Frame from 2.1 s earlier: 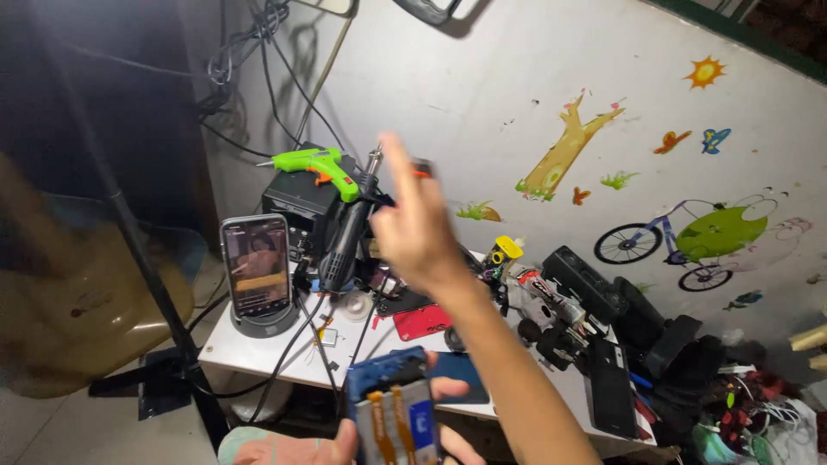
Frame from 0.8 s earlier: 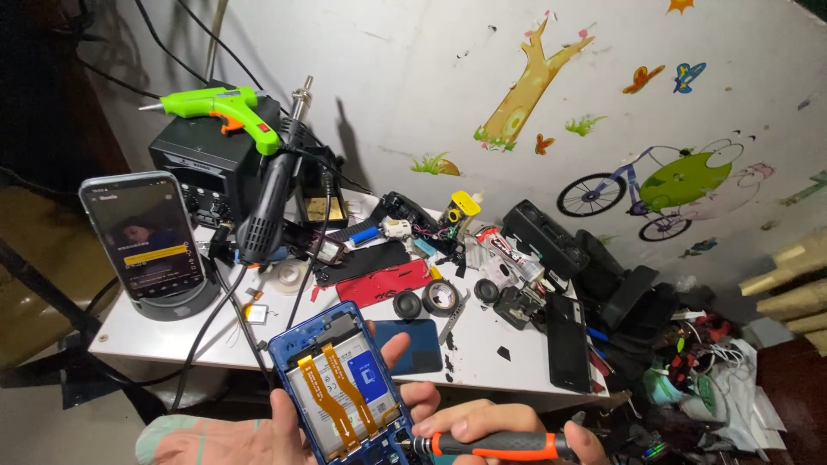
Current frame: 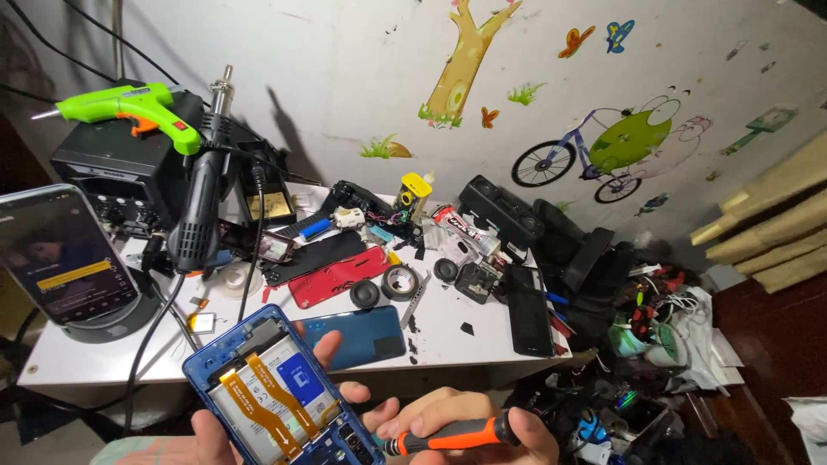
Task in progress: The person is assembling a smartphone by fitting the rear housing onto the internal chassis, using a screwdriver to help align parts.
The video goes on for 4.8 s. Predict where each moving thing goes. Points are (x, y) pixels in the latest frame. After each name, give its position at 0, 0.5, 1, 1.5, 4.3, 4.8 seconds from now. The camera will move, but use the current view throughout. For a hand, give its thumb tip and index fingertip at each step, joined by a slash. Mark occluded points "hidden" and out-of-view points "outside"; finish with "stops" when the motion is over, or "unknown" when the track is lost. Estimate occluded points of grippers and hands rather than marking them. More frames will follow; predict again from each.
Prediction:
orange and black screwdriver: (446, 437) (445, 434) (437, 422) (421, 440) hidden hidden
left hand: (198, 409)/(310, 331) (195, 421)/(294, 331) (193, 431)/(289, 341) (202, 427)/(295, 341) unknown
right hand: (515, 401)/(422, 431) (504, 399)/(416, 422) (495, 384)/(418, 411) (445, 426)/(396, 431) unknown

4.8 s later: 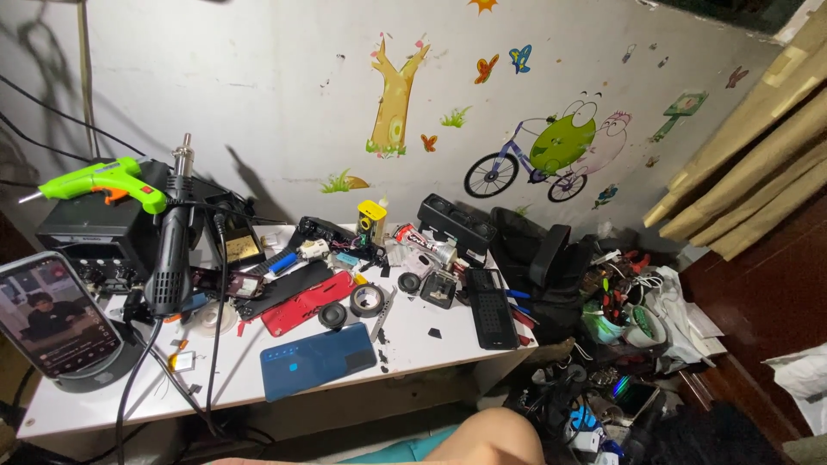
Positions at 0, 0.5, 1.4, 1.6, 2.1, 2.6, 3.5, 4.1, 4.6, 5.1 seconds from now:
opened blue smartphone chassis: hidden hidden (270, 411) (271, 412) (269, 415) (283, 407) (337, 434) (354, 448) (344, 439) (335, 431)
orange and black screwdriver: hidden (397, 350) (364, 419) (391, 401) (395, 396) (398, 385) (486, 423) (368, 382) (325, 348) (293, 375)

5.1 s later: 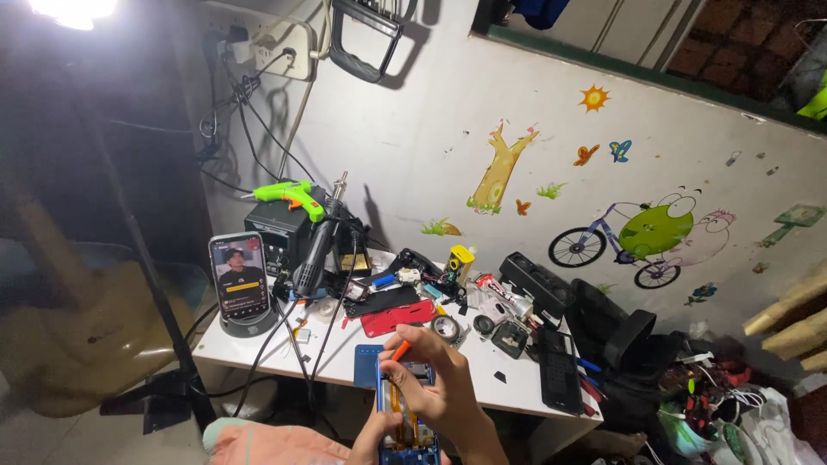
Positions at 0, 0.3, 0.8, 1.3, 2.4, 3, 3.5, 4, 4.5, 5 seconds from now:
opened blue smartphone chassis: (406, 424) (407, 429) (404, 431) (403, 431) (401, 438) (395, 429) (392, 433) (404, 426) (410, 430) (409, 431)
orange and black screwdriver: (401, 351) (397, 351) (398, 350) (397, 346) (410, 348) (397, 356) (390, 356) (408, 355) (419, 359) (423, 363)
left hand: (400, 413)/(415, 384) (396, 411)/(419, 403) (399, 413)/(425, 410) (399, 411)/(427, 413) (399, 413)/(426, 416) (388, 401)/(401, 392) (389, 402)/(387, 411) (399, 401)/(401, 402) (404, 409)/(416, 387) (403, 412)/(415, 397)
right hand: (390, 365)/(397, 330) (386, 365)/(393, 329) (393, 363)/(395, 325) (389, 361)/(400, 321) (392, 365)/(415, 319) (388, 368)/(402, 328) (376, 362)/(400, 325) (393, 366)/(414, 324) (412, 376)/(430, 335) (412, 376)/(434, 338)

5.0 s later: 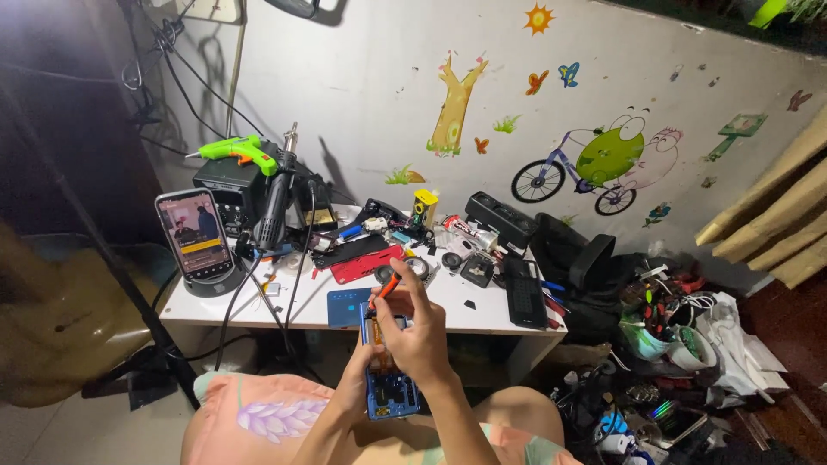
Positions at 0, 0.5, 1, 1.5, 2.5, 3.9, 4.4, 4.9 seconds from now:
orange and black screwdriver: (386, 287) (391, 285) (382, 285) (368, 278) (382, 272) (385, 280) (382, 278) (396, 282)
left hand: (380, 346)/(391, 332) (383, 346)/(384, 313) (376, 344)/(385, 326) (371, 344)/(372, 309) (382, 344)/(383, 316) unknown
right hand: (378, 302)/(394, 261) (373, 301)/(397, 261) (367, 304)/(391, 257) (356, 291)/(372, 248) (376, 282)/(384, 246) (383, 293)/(396, 258) (390, 289)/(395, 276) (394, 282)/(411, 294)

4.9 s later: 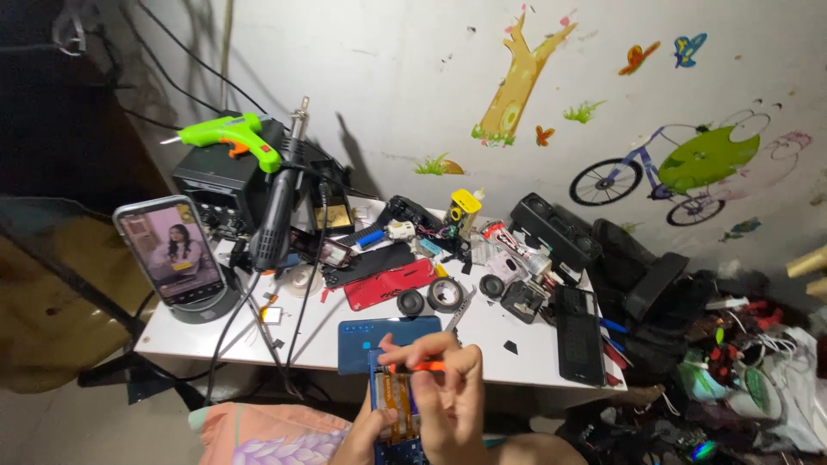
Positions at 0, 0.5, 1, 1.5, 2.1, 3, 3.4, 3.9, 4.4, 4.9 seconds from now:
right hand: (421, 372)/(443, 384) (450, 354)/(426, 338) (438, 370)/(421, 333) (431, 366)/(415, 330) (436, 364)/(419, 329) (439, 370)/(423, 329) (441, 364)/(427, 328) (436, 364)/(431, 319) (438, 375)/(429, 320) (437, 369)/(425, 324)

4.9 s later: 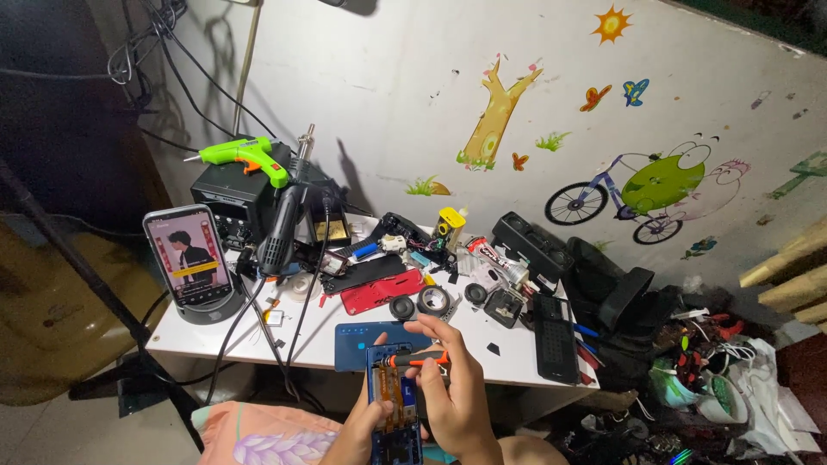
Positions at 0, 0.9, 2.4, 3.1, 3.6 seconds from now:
opened blue smartphone chassis: (393, 406) (393, 407) (407, 434) outside (405, 459)
orange and black screwdriver: (419, 359) (449, 360) hidden hidden hidden
left hand: (393, 395)/(382, 336) (391, 394)/(376, 336) (409, 429)/(415, 368) (375, 410)/(433, 411) (391, 451)/(411, 404)
right hand: (429, 357)/(418, 318) (445, 357)/(428, 339) (416, 393)/(422, 398) (433, 441)/(439, 432) (417, 427)/(421, 433)

